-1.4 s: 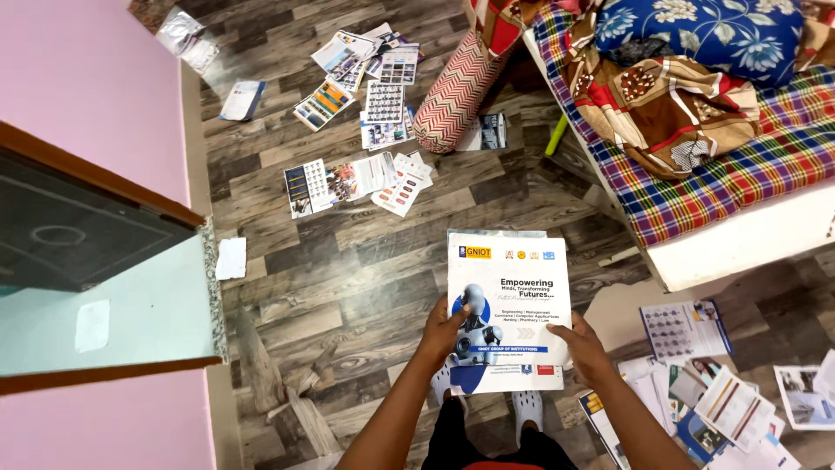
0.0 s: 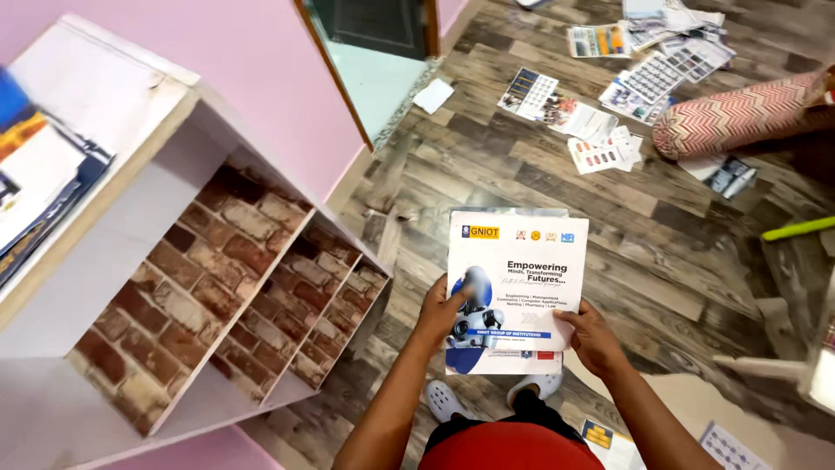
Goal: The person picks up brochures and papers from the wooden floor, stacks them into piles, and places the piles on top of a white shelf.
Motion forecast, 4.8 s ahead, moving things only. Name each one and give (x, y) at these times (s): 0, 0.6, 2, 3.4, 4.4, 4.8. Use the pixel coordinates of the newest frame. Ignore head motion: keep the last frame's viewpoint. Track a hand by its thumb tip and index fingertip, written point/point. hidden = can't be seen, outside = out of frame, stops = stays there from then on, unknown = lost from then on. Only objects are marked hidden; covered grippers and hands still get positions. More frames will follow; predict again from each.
stack of white GNIOT brochures: (513, 290) (291, 263) (47, 9) outside outside outside
left hand: (471, 291)/(469, 280) (260, 300)/(255, 289) outside outside outside outside
right hand: (558, 314)/(554, 303) (344, 246)/(343, 242) outside outside/(1, 5) outside/(11, 11) outside/(14, 18)

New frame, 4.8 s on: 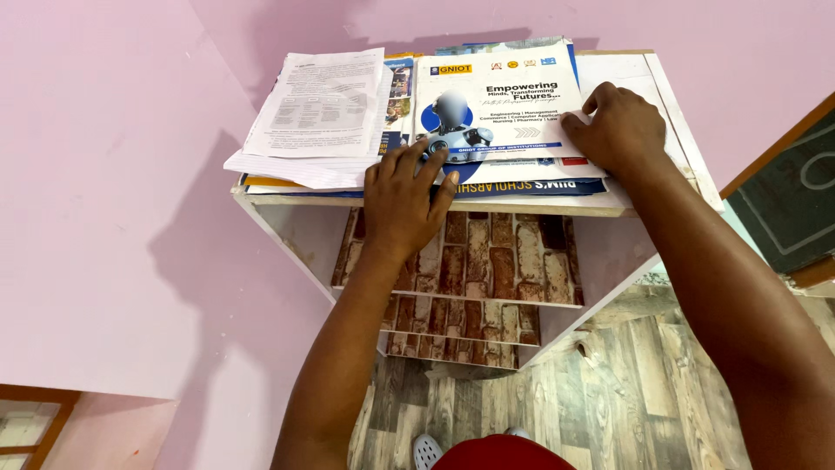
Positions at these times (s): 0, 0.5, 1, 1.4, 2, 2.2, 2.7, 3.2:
stack of white GNIOT brochures: (497, 110) (497, 109) (506, 112) (505, 116) (475, 113) (464, 116) (458, 125) (477, 123)
left hand: (451, 178)/(440, 152) (451, 184)/(443, 159) (448, 188)/(442, 161) (447, 189)/(441, 162) (443, 189)/(432, 159) (440, 192)/(425, 161) (434, 209)/(415, 175) (435, 220)/(404, 175)
right hand: (563, 122)/(594, 114) (496, 144)/(508, 104) (528, 87)/(551, 51) (536, 82)/(562, 47) (502, 185)/(507, 142) (499, 187)/(504, 144) (492, 189)/(500, 148) (494, 182)/(507, 145)

